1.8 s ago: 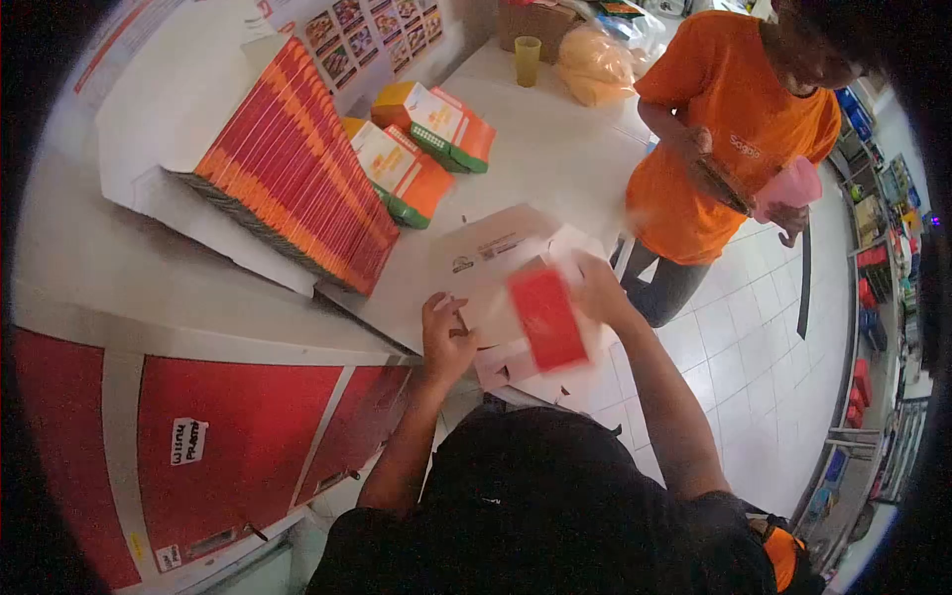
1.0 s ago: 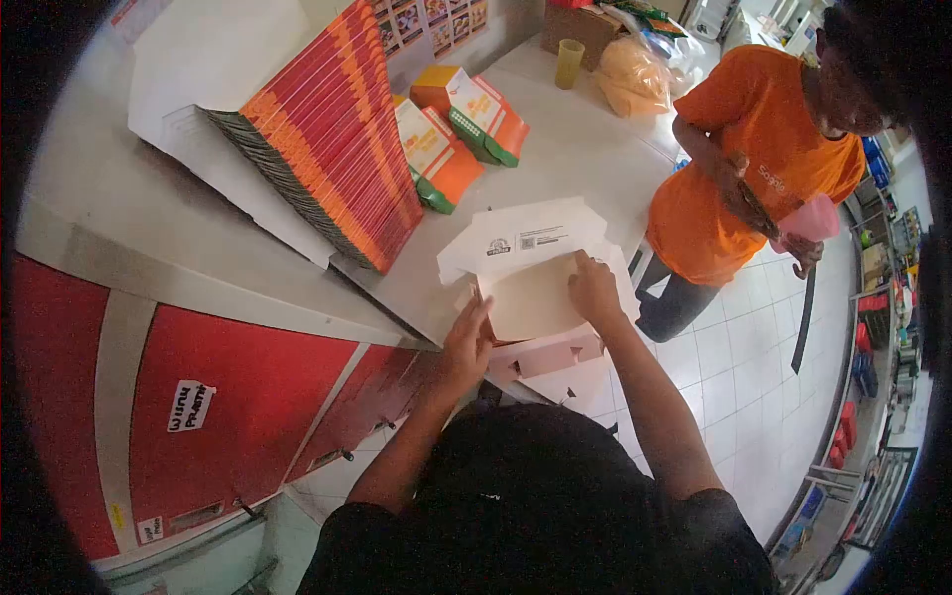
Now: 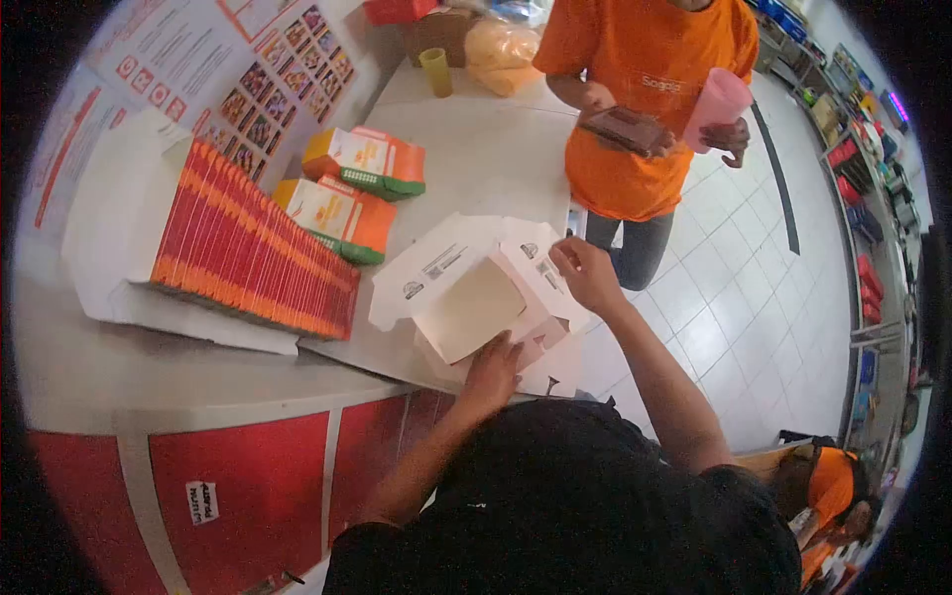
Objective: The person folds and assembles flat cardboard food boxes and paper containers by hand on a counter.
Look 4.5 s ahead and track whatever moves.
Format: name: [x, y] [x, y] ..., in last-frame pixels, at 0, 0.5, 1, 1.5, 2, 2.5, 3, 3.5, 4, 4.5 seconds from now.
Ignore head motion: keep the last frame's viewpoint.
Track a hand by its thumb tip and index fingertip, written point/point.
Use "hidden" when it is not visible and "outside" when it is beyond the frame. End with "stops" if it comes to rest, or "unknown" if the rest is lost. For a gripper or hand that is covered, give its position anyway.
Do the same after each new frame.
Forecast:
red and white cardboard food box: [467, 305] [468, 302] [445, 319] stops
red and white cardboard food box: [547, 290] [554, 342] [518, 309] [537, 313] [561, 394] [681, 394] [717, 484] [775, 530] [772, 507] [708, 500]
left hand: [519, 374]/[517, 350] [505, 320]/[501, 317] [515, 334]/[524, 314] [532, 347]/[523, 313] [529, 393]/[504, 327] [590, 346]/[550, 268] [693, 452]/[700, 444] [766, 509]/[773, 498] [761, 512]/[763, 508] [687, 475]/[711, 446]
right hand: [553, 253]/[558, 250] [605, 335]/[608, 323] [543, 378]/[549, 324] [551, 384]/[568, 319] [571, 387]/[579, 348] [682, 438]/[709, 404] [671, 517]/[692, 520] [774, 567]/[776, 561] [751, 529]/[765, 524] [736, 493]/[744, 482]

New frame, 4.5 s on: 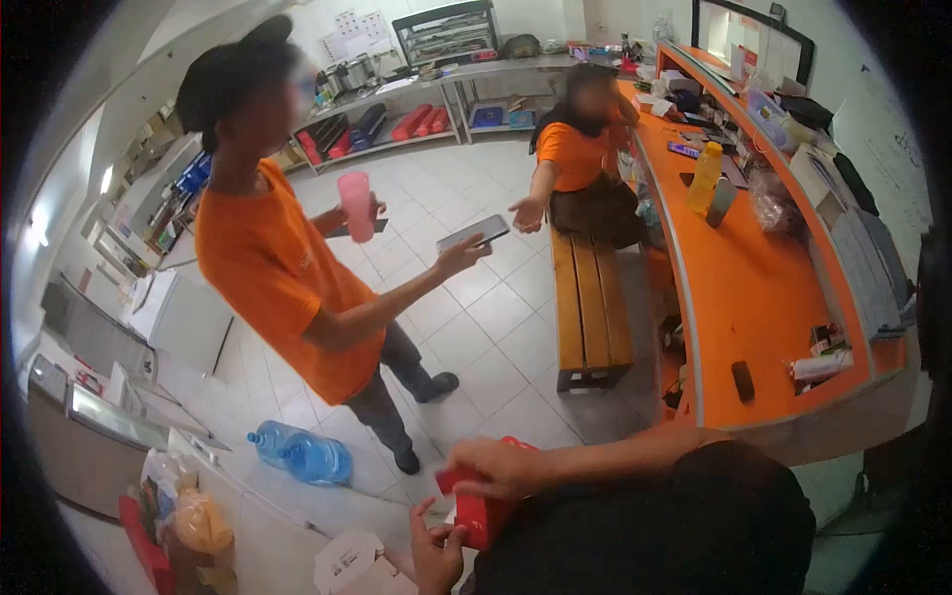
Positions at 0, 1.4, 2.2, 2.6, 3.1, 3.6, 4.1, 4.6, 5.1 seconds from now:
red and white cardboard food box: [483, 498] outside outside outside outside outside outside outside outside
left hand: [457, 524]/[429, 500] outside outside outside outside outside outside outside outside
right hand: [460, 489]/[453, 472] [362, 577]/[353, 565] outside outside outside outside [326, 560]/[334, 556] [379, 520]/[389, 516] [377, 550]/[381, 543]

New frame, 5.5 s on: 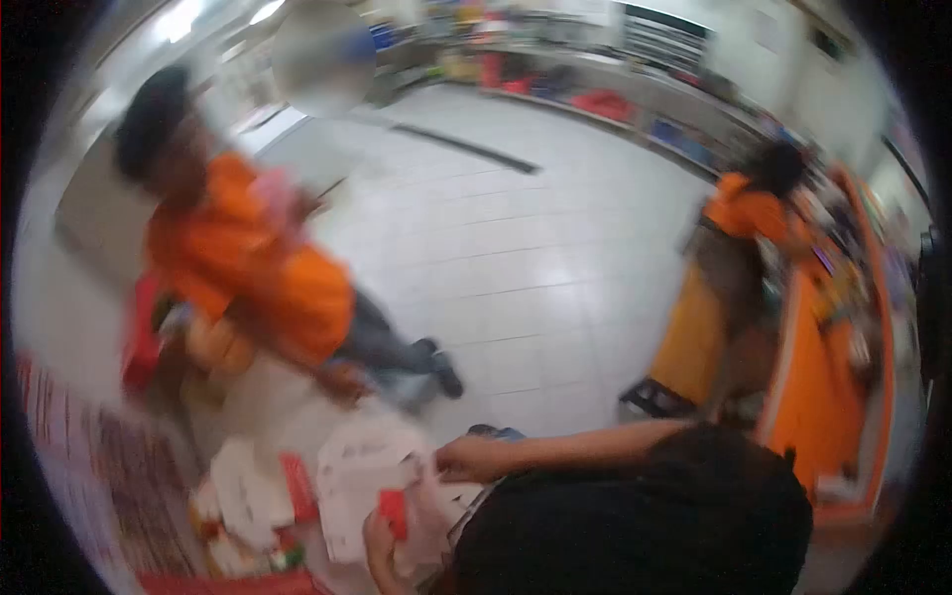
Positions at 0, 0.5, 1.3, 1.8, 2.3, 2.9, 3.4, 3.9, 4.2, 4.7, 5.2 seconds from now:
red and white cardboard food box: [399, 506] [347, 493] [412, 503] [419, 510] [366, 455] [321, 494] [409, 454] [416, 504] [347, 493] [308, 480] [250, 480]
left hand: [388, 514]/[397, 508] [367, 490]/[369, 478] [389, 529]/[390, 511] [395, 520]/[351, 504] [341, 503]/[343, 493] [303, 507]/[303, 488] [414, 511]/[404, 498] [428, 539]/[395, 508] [427, 503]/[354, 490] [267, 548]/[254, 536] [286, 512]/[270, 512]
right hand: [442, 483]/[440, 472] [366, 527]/[336, 496] [408, 514]/[384, 498] [451, 529]/[425, 509] [412, 444]/[408, 414] [369, 515]/[371, 507] [402, 494]/[377, 466] [445, 543]/[447, 528] [375, 483]/[387, 495] [301, 459]/[293, 438] [260, 446]/[251, 438]

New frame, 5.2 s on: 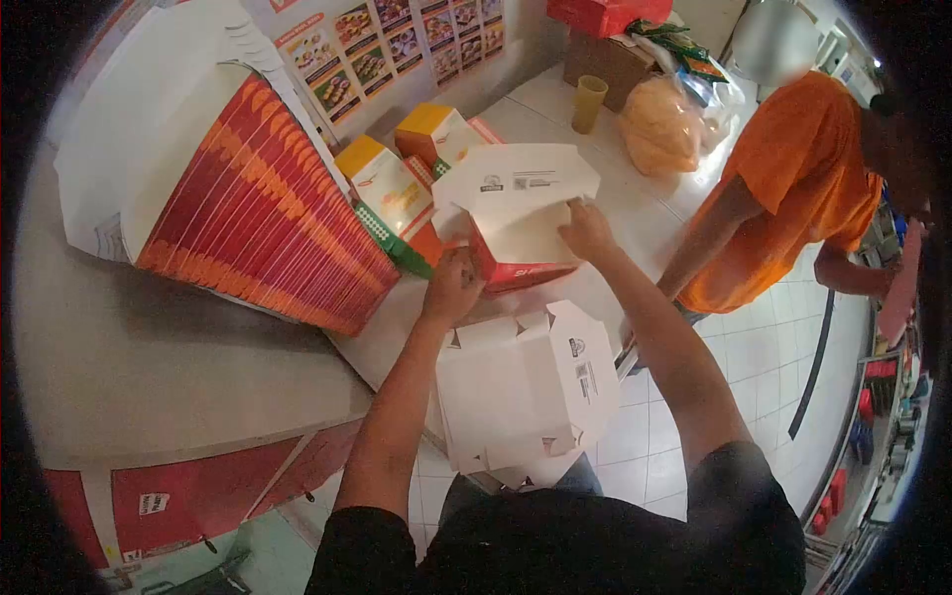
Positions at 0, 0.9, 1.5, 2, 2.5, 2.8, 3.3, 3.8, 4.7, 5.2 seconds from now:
flat red and white box blank: [521, 387] [521, 387] [508, 396] [394, 524] [432, 448] [438, 435] [438, 435] [440, 430] [450, 439] [450, 424]
stack of flat white box blanks: [521, 396] [521, 396] [521, 396] [521, 396] [458, 435] [462, 432] [539, 372] [562, 355] [568, 379] [589, 375]
left hand: [482, 274]/[475, 248] [505, 336]/[503, 310] [533, 449]/[531, 438] [451, 535]/[445, 520] [426, 506]/[427, 497] [430, 497]/[421, 485] [435, 490]/[427, 499] [432, 445]/[422, 455] [439, 450]/[433, 451] [440, 442]/[439, 441]
right hand: [564, 224]/[570, 207] [567, 238]/[575, 229] [570, 370]/[575, 356] [475, 589]/[463, 550] [485, 448]/[503, 409] [490, 441]/[504, 405] [541, 420]/[548, 388] [520, 411]/[540, 381] [548, 427]/[569, 397] [542, 403]/[562, 374]

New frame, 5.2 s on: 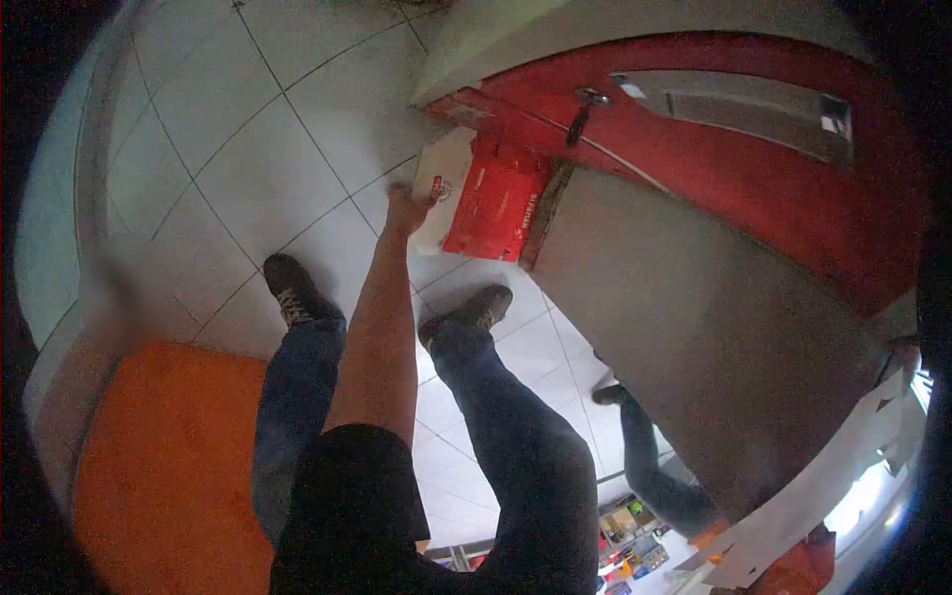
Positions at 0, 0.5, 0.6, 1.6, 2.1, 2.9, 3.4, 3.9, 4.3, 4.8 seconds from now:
flat red and white box blank: [479, 193] [534, 445] outside [811, 546] [822, 534] [813, 543] [809, 486] [812, 486] [814, 484] [813, 474]
stack of flat white box blanks: [811, 491] [722, 392] [749, 412] [848, 408] [848, 408] [848, 408] hidden hidden hidden hidden
left hand: [439, 196]/[430, 189] [467, 516]/[459, 466] unknown
right hand: [813, 493]/[821, 480] [790, 476]/[807, 464] [801, 499]/[819, 487] [763, 532]/[759, 523] unknown

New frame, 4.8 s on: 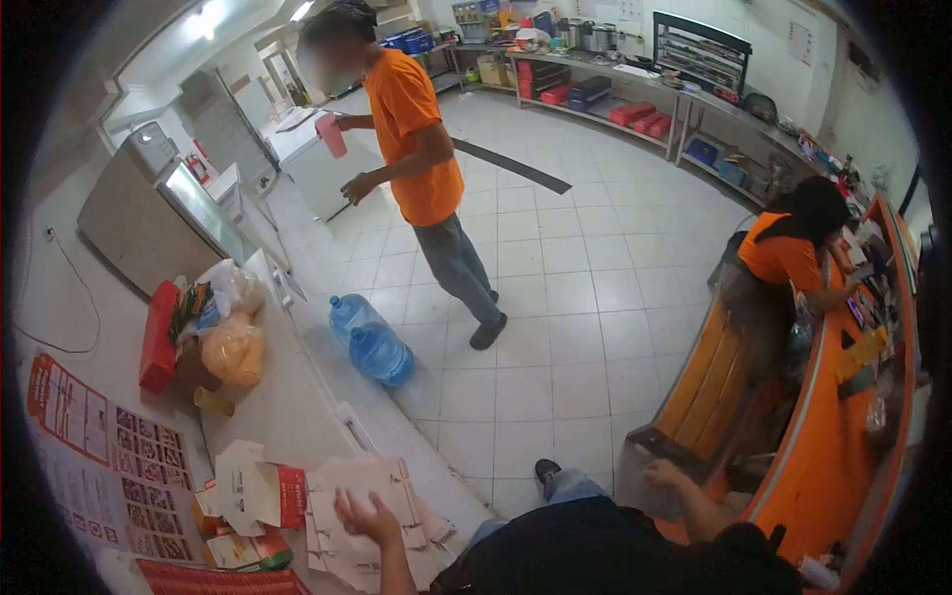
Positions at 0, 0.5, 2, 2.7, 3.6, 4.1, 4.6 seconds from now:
left hand: [371, 497]/[346, 491] [570, 557]/[567, 542] outside outside outside unknown
right hand: [645, 475]/[647, 474] outside unknown

